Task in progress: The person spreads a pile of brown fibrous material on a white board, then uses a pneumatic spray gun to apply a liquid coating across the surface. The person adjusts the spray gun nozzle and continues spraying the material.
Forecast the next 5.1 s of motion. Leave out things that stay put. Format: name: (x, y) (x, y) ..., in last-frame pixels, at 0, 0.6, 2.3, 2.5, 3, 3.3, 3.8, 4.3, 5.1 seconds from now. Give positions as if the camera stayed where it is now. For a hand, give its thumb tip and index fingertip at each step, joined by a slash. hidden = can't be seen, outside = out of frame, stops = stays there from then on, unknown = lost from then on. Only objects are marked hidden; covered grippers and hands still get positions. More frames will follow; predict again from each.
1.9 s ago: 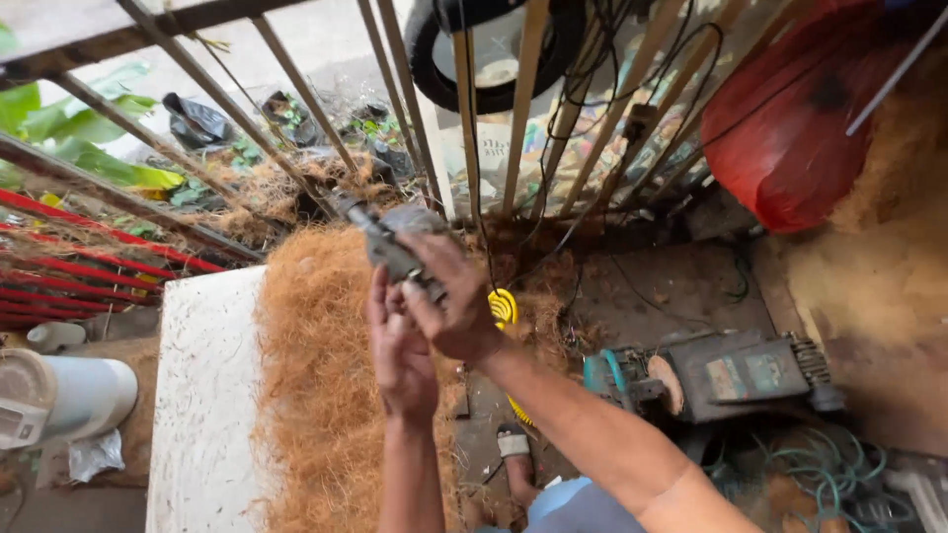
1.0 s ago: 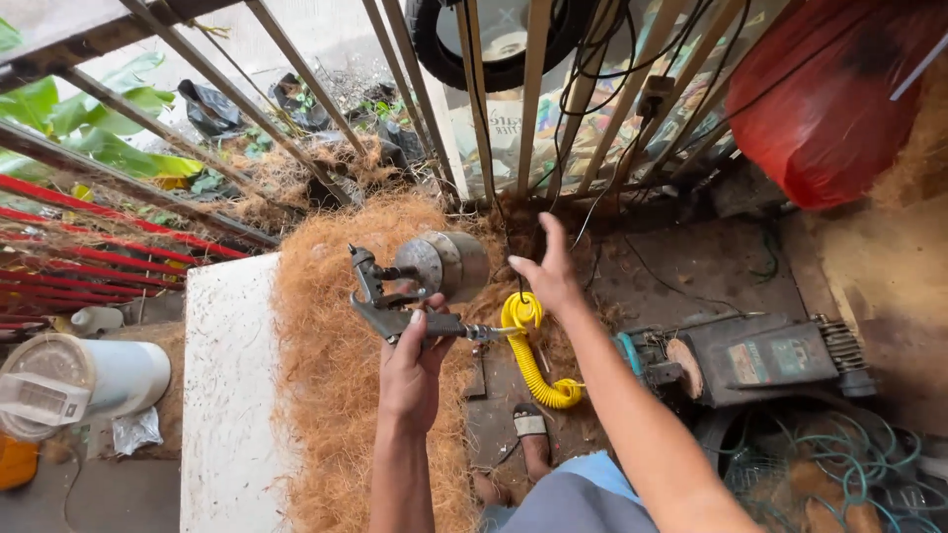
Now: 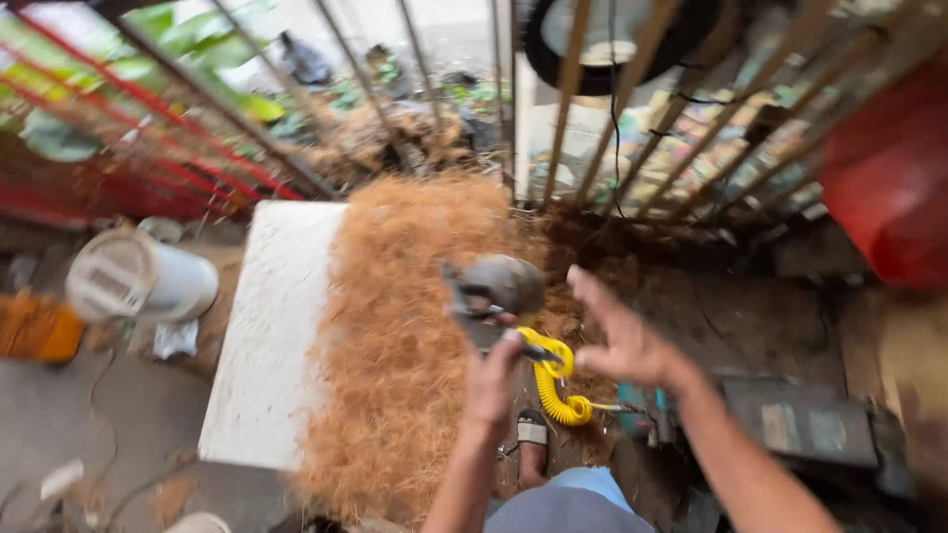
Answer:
metal spray gun with cup: (492, 303) (516, 338) (429, 365) (425, 352) (431, 312) (464, 307) (493, 363) (521, 373) (510, 343)
yellow coiled air hose: (551, 382) (487, 402) (461, 524) (452, 518) (455, 522) (470, 519) outside (482, 517) (515, 442)
spray gun nozzle cap: (449, 272) (490, 307) (397, 322) (393, 307) (403, 265) (440, 258) (470, 307) (496, 319) (483, 295)
left hand: (514, 336)/(505, 316) (556, 372)/(516, 339) unknown
right hand: (577, 359)/(574, 276) (538, 387)/(541, 328) (419, 331)/(435, 368) (414, 313)/(430, 351) (421, 270)/(437, 297) (462, 265)/(473, 292) (502, 332)/(499, 344) (535, 359)/(527, 347) (531, 320)/(518, 318)

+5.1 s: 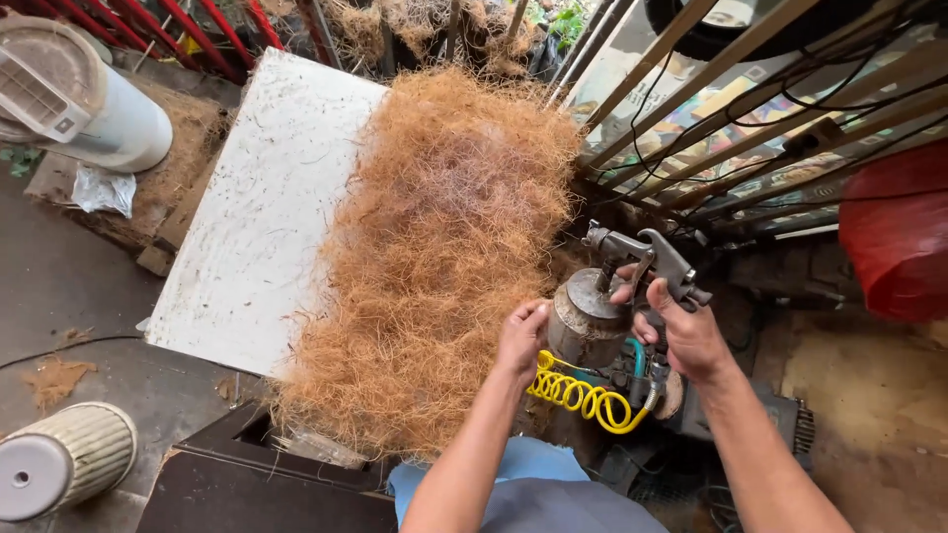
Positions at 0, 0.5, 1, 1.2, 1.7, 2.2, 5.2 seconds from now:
metal spray gun with cup: (615, 293) (626, 319) (609, 279) (620, 235) (595, 145) (613, 174) (303, 436)
yellow coiled air hose: (581, 395) (577, 418) (583, 388) (581, 362) (589, 277) (598, 269) outside
spray gun nozzle cap: (595, 234) (602, 267) (582, 241) (590, 190) (547, 106) (573, 121) (318, 358)
left hand: (546, 309)/(547, 304) (501, 279)/(498, 274) (486, 320)/(485, 336) (483, 334)/(483, 327) (488, 353)/(491, 337) (504, 390)/(507, 368) outside
right hand: (659, 275)/(625, 269) (656, 299)/(628, 302) (619, 272)/(606, 290) (631, 211)/(614, 234) (584, 119)/(602, 145) (610, 147)/(602, 174) (292, 411)/(320, 409)

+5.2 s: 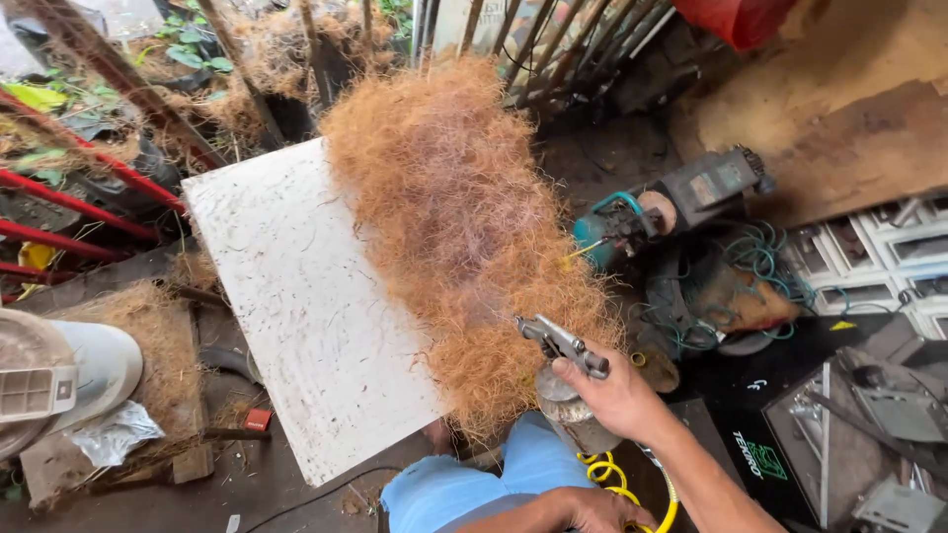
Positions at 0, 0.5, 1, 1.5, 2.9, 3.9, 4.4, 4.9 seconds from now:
metal spray gun with cup: (569, 376) (606, 369) (652, 421) (600, 426) (651, 312) outside outside outside
yellow coiled air hose: (615, 481) (604, 478) (600, 474) outside (584, 447) outside hidden hidden
spray gun nozzle cap: (524, 326) (580, 307) (621, 359) (559, 386) (634, 252) (470, 483) outside outside
left hand: outside/(660, 532) outside outside outside (630, 504)/(626, 487) outside outside outside
right hand: (555, 363)/(552, 359) (609, 356)/(605, 365) (653, 408)/(653, 417) (595, 436)/(592, 428) (678, 288)/(660, 286) outside/(491, 529) outside outside

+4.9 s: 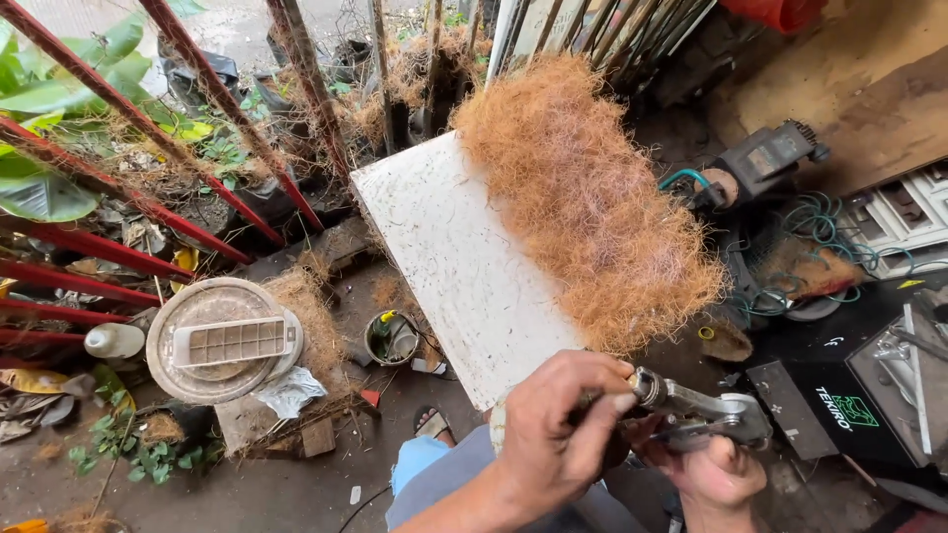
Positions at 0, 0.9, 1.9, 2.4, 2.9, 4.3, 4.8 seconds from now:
metal spray gun with cup: (667, 415) (611, 422) (627, 444) (635, 453) (644, 451) (544, 248) (524, 211)
yellow coiled air hose: hidden hidden hidden hidden (587, 501) hidden (448, 322)
spray gun nozzle cap: (643, 386) (604, 388) (605, 418) (612, 422) (602, 411) (556, 195) (543, 163)
left hand: (621, 388)/(620, 385) (530, 354)/(550, 388) (584, 413)/(599, 410) (590, 421)/(606, 414) (580, 416)/(579, 425) unknown
right hand: (720, 441)/(651, 393) (689, 449)/(631, 398) (684, 454)/(618, 413) (693, 462)/(616, 423) (688, 464)/(623, 432) (574, 211)/(551, 225) (549, 173)/(529, 190)

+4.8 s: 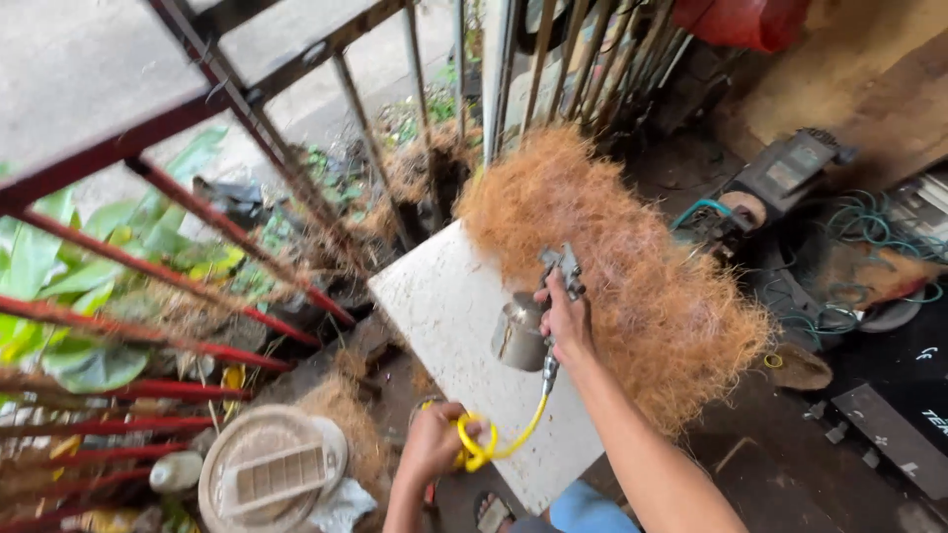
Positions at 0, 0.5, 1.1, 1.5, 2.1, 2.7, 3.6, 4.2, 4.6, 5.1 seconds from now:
metal spray gun with cup: (539, 308) (539, 303) (532, 270) (529, 273) (544, 254) (546, 256) (531, 330) (539, 356) (553, 362) (568, 388)
yellow coiled air hose: (481, 441) (478, 429) (450, 409) (448, 402) (460, 404) (459, 407) (434, 428) (441, 449) stops
spray gun nozzle cap: (548, 258) (549, 256) (549, 222) (544, 227) (563, 209) (571, 213) (556, 289) (562, 314) (580, 321) (596, 348)
left hand: (483, 421)/(467, 435) (483, 430)/(473, 451) (467, 409)/(434, 425) (460, 399)/(427, 412) (461, 406)/(448, 416) (468, 404)/(441, 416) (443, 453)/(424, 464) (450, 482)/(424, 484) (453, 484)/(435, 489) (457, 493)/(437, 495)
right hand: (556, 270)/(540, 284) (552, 272)/(543, 305) (553, 233)/(539, 257) (547, 237)/(533, 259) (563, 221)/(549, 241) (567, 221)/(556, 247) (550, 308)/(534, 332) (555, 337)/(545, 352) (569, 342)/(562, 351) (588, 369)/(569, 398)

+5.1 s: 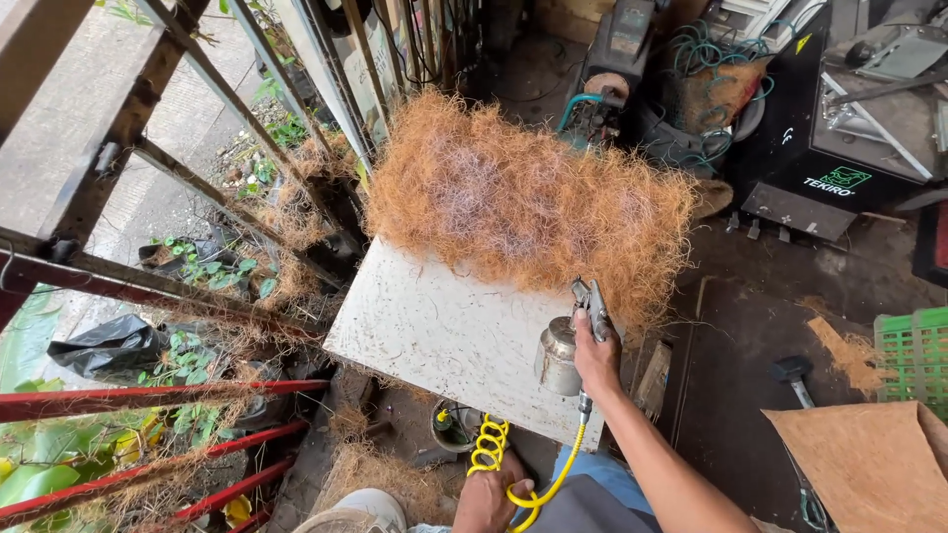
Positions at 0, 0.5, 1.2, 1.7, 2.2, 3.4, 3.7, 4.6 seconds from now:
metal spray gun with cup: (573, 338) (575, 352) (619, 359) (618, 375) (626, 461) (627, 485) (594, 449) (602, 455)
yellow coiled air hose: (496, 459) (499, 460) (511, 458) (578, 467) hidden hidden (595, 520) (598, 516)
spray gun nozzle cap: (578, 289) (576, 301) (631, 311) (617, 317) (598, 445) (604, 468) (502, 489) (532, 444)
left hand: (530, 484)/(514, 497) (535, 492)/(513, 505) (555, 489)/(526, 501) (543, 502)/(546, 475) (551, 503)/(548, 444) (584, 468)/(593, 457) (523, 473)/(519, 471) (543, 445)/(547, 411)
right hand: (581, 312)/(580, 346) (586, 332)/(570, 345) (632, 333)/(622, 365) (678, 376)/(643, 358) (702, 464)/(633, 449) (703, 464)/(635, 448) (669, 461)/(618, 418) (665, 475)/(631, 435)

